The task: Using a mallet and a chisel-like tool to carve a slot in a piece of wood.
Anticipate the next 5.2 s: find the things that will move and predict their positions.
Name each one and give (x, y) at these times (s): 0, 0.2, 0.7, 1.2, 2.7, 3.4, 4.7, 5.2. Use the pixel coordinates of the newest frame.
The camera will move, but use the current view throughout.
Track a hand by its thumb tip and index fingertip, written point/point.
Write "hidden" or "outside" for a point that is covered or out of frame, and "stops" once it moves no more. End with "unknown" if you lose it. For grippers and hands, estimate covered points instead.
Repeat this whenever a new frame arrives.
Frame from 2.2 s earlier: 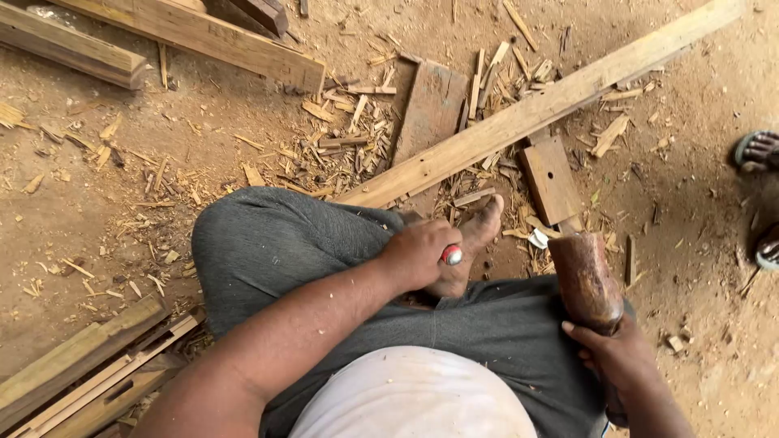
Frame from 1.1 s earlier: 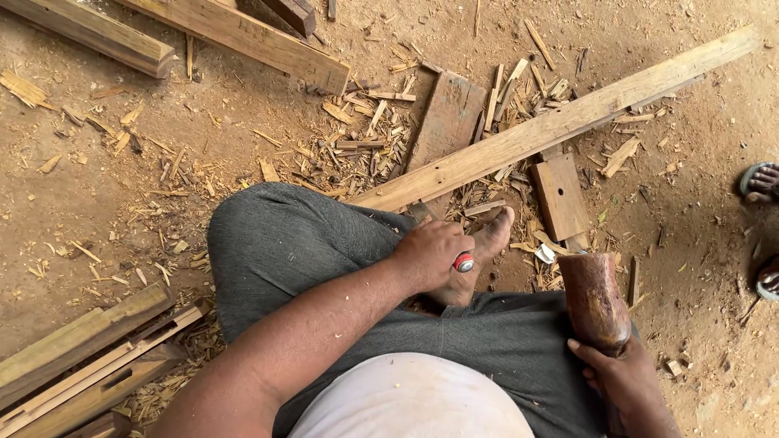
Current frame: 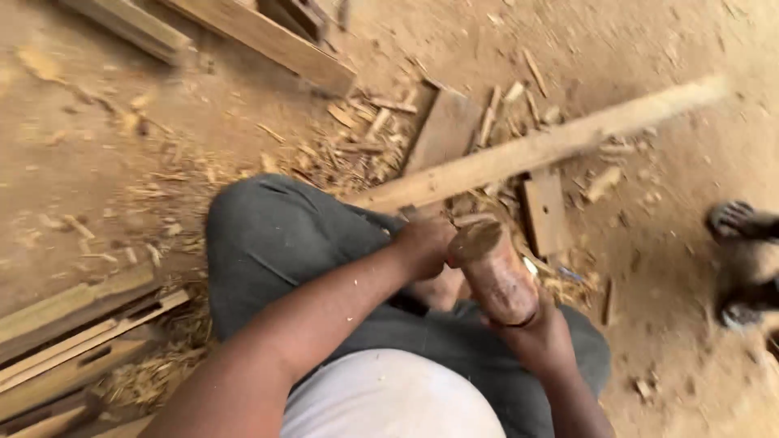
wooden mallet: (499, 277) (553, 316) (584, 352) (579, 350) (493, 259) (499, 336) stops
chisel with red and black handle: (432, 238) (450, 259) (453, 279) (420, 213) (415, 216) (378, 173) (398, 194) (365, 179)
left hand: (440, 263)/(448, 258) (455, 273)/(468, 262) (450, 291)/(475, 274) (426, 223)/(432, 214) (423, 229)/(431, 215) (393, 185)/(395, 171) (407, 189)/(408, 179) (372, 190)/(379, 183)
right hand: (483, 329)/(511, 290) (519, 374)/(556, 322) (553, 391)/(576, 383) (550, 391)/(570, 384) (484, 313)/(510, 279) (667, 348)/(673, 293) (469, 285)/(472, 270) unknown

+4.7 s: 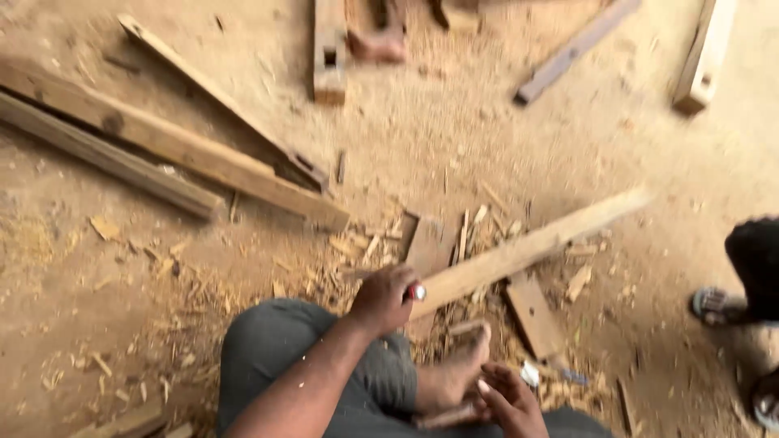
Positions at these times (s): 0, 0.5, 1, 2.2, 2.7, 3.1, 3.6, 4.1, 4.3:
wooden mallet: (469, 412) (469, 412) (518, 390) (588, 373) (639, 411) (673, 436) outside outside outside
chisel with red and black handle: (404, 294) (378, 289) (400, 282) (404, 281) (398, 283) (387, 283) (379, 295) (385, 283) (399, 272)
long pale wooden plank with slots: (517, 254) (517, 254) (517, 254) (517, 254) (517, 254) (517, 254) (517, 254) (525, 246) (527, 241)
left hand: (411, 289)/(411, 281) (384, 297)/(390, 291) (401, 285)/(403, 273) (414, 297)/(415, 277) (404, 291)/(404, 268) (396, 311)/(393, 277) (403, 313)/(398, 282) (392, 303)/(391, 282) (402, 287)/(410, 264)

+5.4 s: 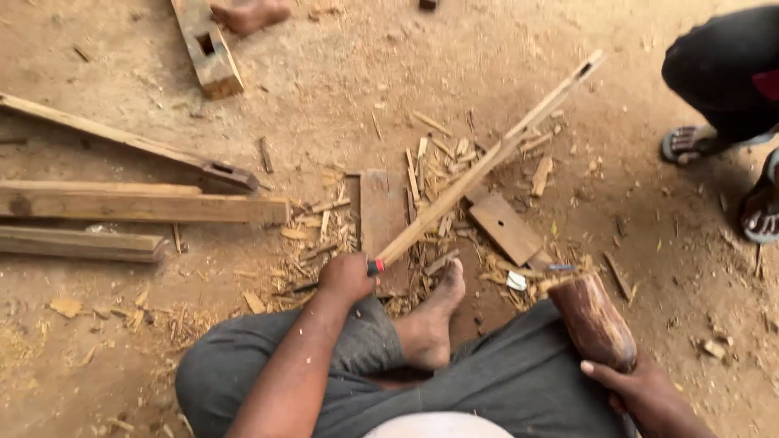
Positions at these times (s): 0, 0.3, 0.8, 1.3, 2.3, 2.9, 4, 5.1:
wooden mallet: (595, 326) (592, 336) (597, 341) (610, 341) (607, 324) (595, 322) (355, 266) (547, 300)
chisel with red and black handle: (348, 274) (351, 288) (354, 289) (351, 258) (314, 263) (322, 266) hidden (325, 272)
long pale wooden plank with slots: (472, 178) (467, 186) (453, 196) (342, 200) stops
left hand: (378, 287)/(362, 274) (364, 296)/(361, 287) (364, 295)/(359, 285) (373, 261)/(362, 256) (334, 258)/(325, 254) (347, 267)/(342, 263) (367, 276)/(367, 262) (348, 276)/(342, 266)
right hand: (583, 369)/(605, 351) (579, 374)/(609, 362) (583, 381)/(603, 365) (602, 376)/(617, 348) (600, 367)/(613, 366) (585, 361)/(604, 353) (391, 292)/(387, 236) (543, 350)/(568, 326)

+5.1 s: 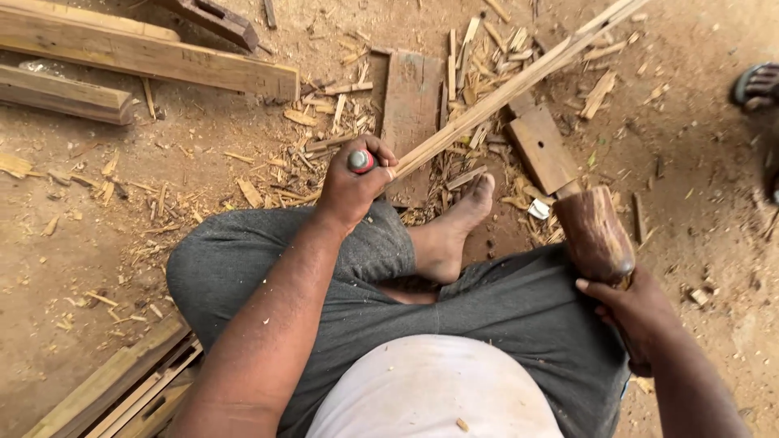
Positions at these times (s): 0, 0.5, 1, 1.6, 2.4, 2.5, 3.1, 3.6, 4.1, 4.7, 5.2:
wooden mallet: (598, 240) (593, 238) (496, 174) (422, 178) (593, 240) (617, 257) (614, 263) (613, 271) (610, 262) stops
chisel with red and black handle: (364, 164) (370, 169) (379, 178) (364, 168) (345, 157) (329, 162) (364, 170) (353, 174) (358, 178) (353, 186) (345, 134)
long pale wooden plank with slots: (503, 95) (503, 95) (503, 95) (503, 95) (503, 95) (503, 95) (498, 96) (497, 94) (490, 95) (487, 99) (487, 102)
left hand: (391, 174)/(387, 161) (392, 175)/(391, 164) (403, 180)/(403, 169) (415, 181)/(418, 165) (356, 136)/(352, 130) (335, 131)/(333, 130) (390, 184)/(378, 175) (368, 190)/(354, 182) (376, 193)/(371, 183) (369, 194)/(374, 177) (358, 136)/(350, 117)
right hand: (579, 289)/(607, 268) (579, 286)/(603, 263) (486, 241)/(529, 177) (466, 208)/(476, 135) (582, 295)/(612, 250) (604, 310)/(635, 276) (598, 309)/(620, 288) (595, 315)/(618, 298) (594, 309)/(620, 296) (589, 311)/(612, 295) (589, 308)/(612, 296)

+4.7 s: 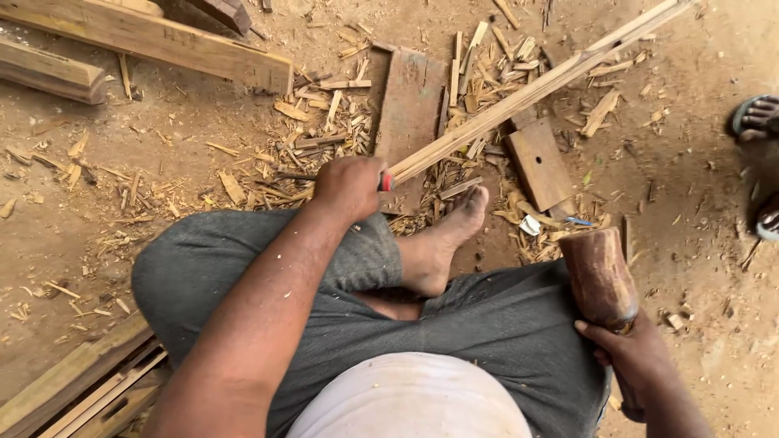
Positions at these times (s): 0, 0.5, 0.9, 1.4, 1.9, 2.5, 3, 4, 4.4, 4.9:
wooden mallet: (601, 283) (605, 284) (605, 278) (606, 280) (606, 277) (610, 279) (612, 274) (376, 20) (494, 163) (619, 322)
chisel with red and black handle: (355, 180) (354, 126) (361, 182) (359, 171) (360, 173) (348, 124) (341, 141) (361, 134) (355, 131) (390, 136)
long pale wooden plank with slots: (511, 106) (511, 110) (529, 95) (526, 100) (519, 98) (511, 93) stops
left hand: (371, 190)/(379, 172) (368, 130)/(362, 108) (389, 201)/(381, 183) (376, 191)/(363, 179) (378, 185)/(372, 173) (380, 105)/(364, 107) (348, 100)/(349, 115) (370, 104)/(366, 111) (366, 104)/(365, 120) (408, 158)/(405, 139)
right hand: (580, 328)/(603, 313) (581, 325)/(603, 314) (587, 322)/(607, 311) (587, 324)/(608, 310) (586, 322)/(608, 312) (589, 322)/(608, 316) (586, 317)/(613, 306) (397, 103)/(430, 26) (509, 224)/(520, 165) (592, 365)/(612, 347)

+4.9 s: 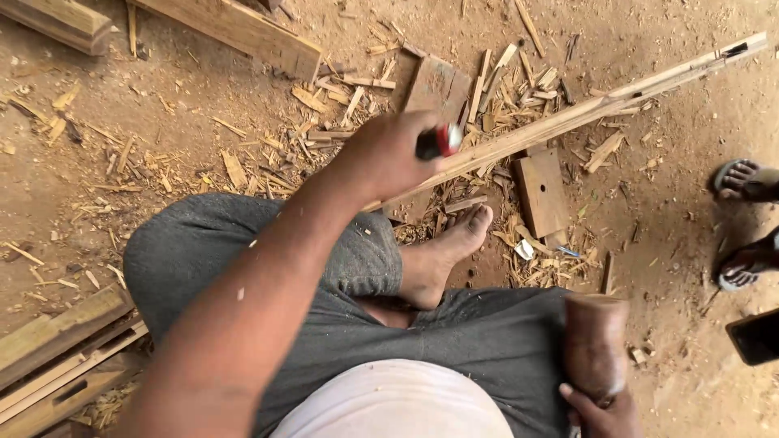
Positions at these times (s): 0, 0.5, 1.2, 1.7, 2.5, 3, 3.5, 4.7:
wooden mallet: (595, 350) (597, 335) (595, 329) (595, 326) (504, 213) (572, 340) (574, 323) (493, 219)
chisel with red and black handle: (422, 146) (372, 184) (417, 168) (419, 173) (400, 167) (389, 152) (386, 166) (375, 162)
long pale wooden plank with slots: (548, 127) (560, 134) stops
left hand: (437, 171)/(436, 151) (393, 209)/(390, 191) (446, 180)/(424, 166) (460, 193)/(430, 185) (422, 166)/(411, 167) (413, 146)/(404, 142) (426, 161)/(402, 170) (417, 161)/(410, 163)
right hand: (566, 388)/(585, 372) (575, 373)/(583, 374) (574, 366)/(583, 366) (572, 364)/(583, 362) (502, 285)/(539, 227) (549, 375)/(565, 361) (546, 363)/(563, 360) (510, 284)/(547, 219)

